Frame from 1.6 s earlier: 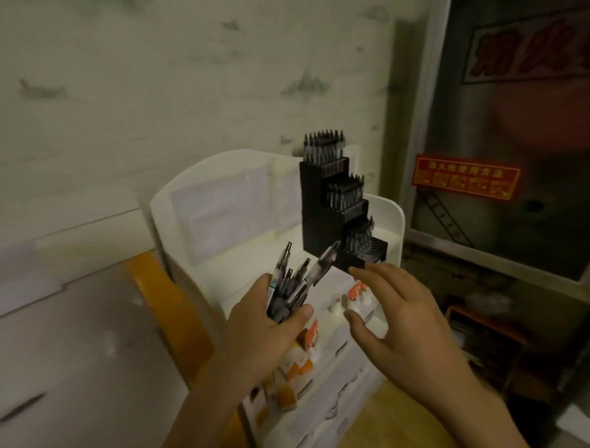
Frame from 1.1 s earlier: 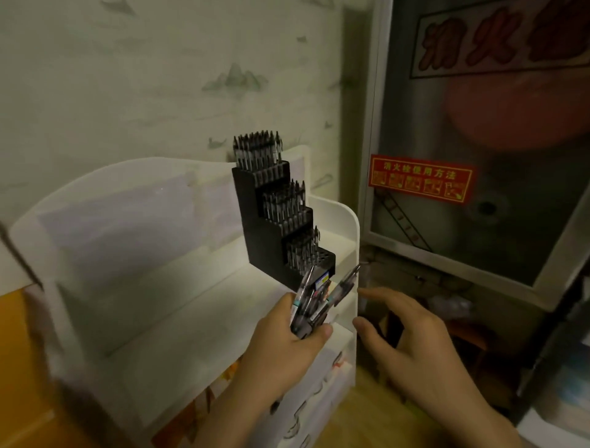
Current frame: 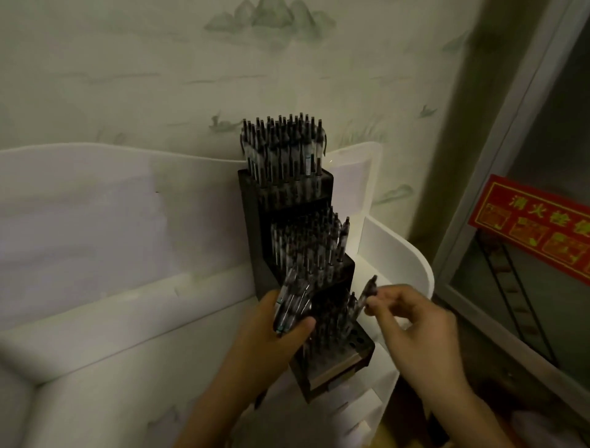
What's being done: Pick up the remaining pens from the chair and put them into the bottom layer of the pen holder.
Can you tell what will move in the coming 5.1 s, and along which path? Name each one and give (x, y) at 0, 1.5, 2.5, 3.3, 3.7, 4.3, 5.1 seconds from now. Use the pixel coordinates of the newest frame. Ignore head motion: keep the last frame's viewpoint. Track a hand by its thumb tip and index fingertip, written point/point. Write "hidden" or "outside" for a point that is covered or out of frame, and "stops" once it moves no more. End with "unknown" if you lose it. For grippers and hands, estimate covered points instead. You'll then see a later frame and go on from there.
bunch of black gel pens: (292, 303) (302, 305) (286, 296) (321, 293) (307, 287) (310, 283) (330, 291)
black gel pen: hidden (311, 316) (326, 332) hidden hidden hidden hidden
black gel pen: hidden hidden hidden (332, 293) (372, 270) (344, 326) hidden
left hand: (312, 316)/(305, 301) (326, 326)/(306, 303) (301, 305)/(294, 301) (336, 305)/(332, 295) (322, 293)/(319, 288) (326, 292)/(323, 286) (351, 298)/(346, 304)
right hand: (371, 300)/(368, 299) (314, 309)/(313, 304) (326, 324)/(324, 318) (345, 291)/(337, 285) (382, 267)/(380, 257) (343, 322)/(337, 316) (389, 263)/(382, 259)

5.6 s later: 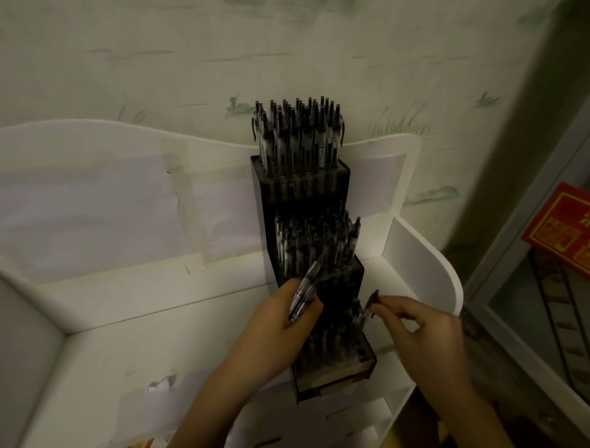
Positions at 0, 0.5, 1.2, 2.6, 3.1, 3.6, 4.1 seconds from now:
bunch of black gel pens: (304, 292) (303, 294) (322, 302) (298, 292) (316, 310) (265, 316) (260, 316)
black gel pen: (366, 311) (358, 321) hidden hidden hidden hidden hidden
black gel pen: hidden hidden hidden hidden (323, 301) (331, 312) (306, 340)
left hand: (317, 300)/(313, 311) (317, 301)/(314, 312) (339, 314)/(343, 305) (311, 291)/(309, 308) (331, 312)/(338, 315) (282, 309)/(286, 318) (267, 317)/(275, 318)
right hand: (374, 312)/(374, 302) (367, 321)/(365, 311) (350, 303)/(346, 292) (365, 322)/(361, 310) (336, 302)/(332, 290) (343, 300)/(343, 292) (305, 339)/(305, 335)

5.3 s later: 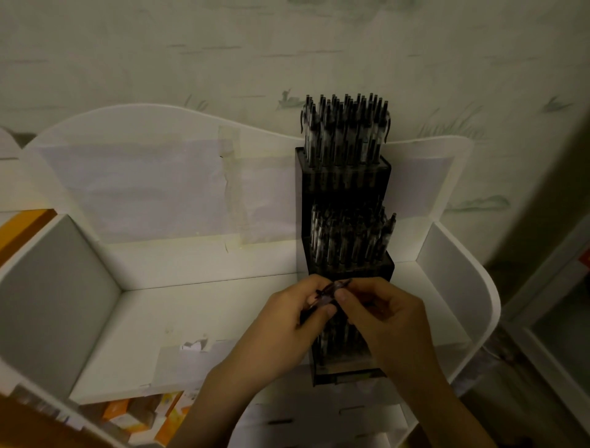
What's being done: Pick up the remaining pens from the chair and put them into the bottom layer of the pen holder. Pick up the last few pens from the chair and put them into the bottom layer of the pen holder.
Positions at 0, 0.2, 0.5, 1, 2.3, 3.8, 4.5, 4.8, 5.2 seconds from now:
bunch of black gel pens: (327, 294) (355, 290) (356, 317) (342, 334) hidden hidden hidden hidden hidden
left hand: (334, 305)/(345, 296) (328, 304)/(334, 282) (322, 304)/(316, 263) (319, 308)/(313, 267) (132, 356)/(103, 292) outside outside outside outside
right hand: (342, 295)/(341, 286) (372, 282)/(370, 276) (364, 306)/(363, 298) (341, 332)/(339, 327) (132, 351)/(127, 281) outside outside outside outside

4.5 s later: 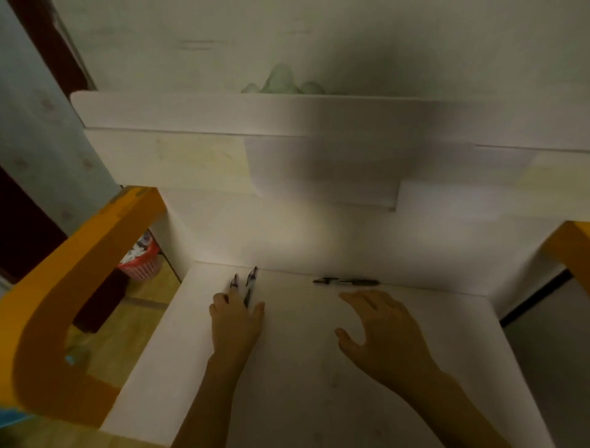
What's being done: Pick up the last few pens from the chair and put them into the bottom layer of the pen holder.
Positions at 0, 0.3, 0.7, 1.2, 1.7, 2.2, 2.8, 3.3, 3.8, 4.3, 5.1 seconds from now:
black gel pen: (232, 288) (259, 280) (304, 277) (330, 283) (340, 258) (475, 300) hidden hidden hidden outside outside
black gel pen: (250, 286) (263, 281) (309, 275) (337, 281) (346, 254) (484, 298) hidden hidden hidden hidden outside
black gel pen: (347, 282) (347, 282) (347, 282) (355, 286) (345, 296) (415, 380) hidden hidden hidden hidden outside
left hand: (261, 301)/(234, 290) (258, 297)/(255, 279) (303, 284)/(301, 275) (329, 283)/(324, 278) (351, 270)/(350, 272) (497, 323)/(485, 309) unknown
right hand: (337, 328)/(343, 295) (343, 327)/(349, 296) (359, 323)/(365, 299) (383, 329)/(391, 304) (396, 337)/(410, 304) (537, 410)/(559, 362) unknown

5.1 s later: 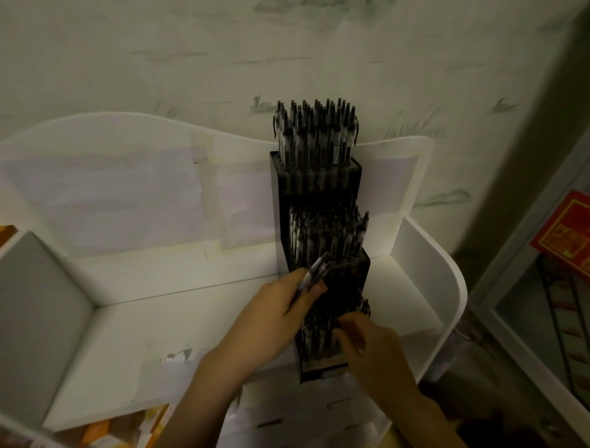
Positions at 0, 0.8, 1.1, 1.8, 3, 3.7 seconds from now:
black gel pen: (311, 275) (326, 276) (318, 277) (316, 278) (365, 321) hidden
black gel pen: (316, 276) (372, 266) (365, 303) (348, 328) hidden hidden
left hand: (321, 286)/(326, 290) (328, 287)/(337, 293) (328, 288)/(329, 284) (322, 285)/(331, 292) (348, 300)/(342, 248) (347, 286)/(346, 240)
right hand: (336, 329)/(335, 318) (400, 257)/(393, 252) (366, 295)/(365, 290) (343, 318)/(346, 298) (364, 315)/(362, 312) (360, 297)/(371, 265)

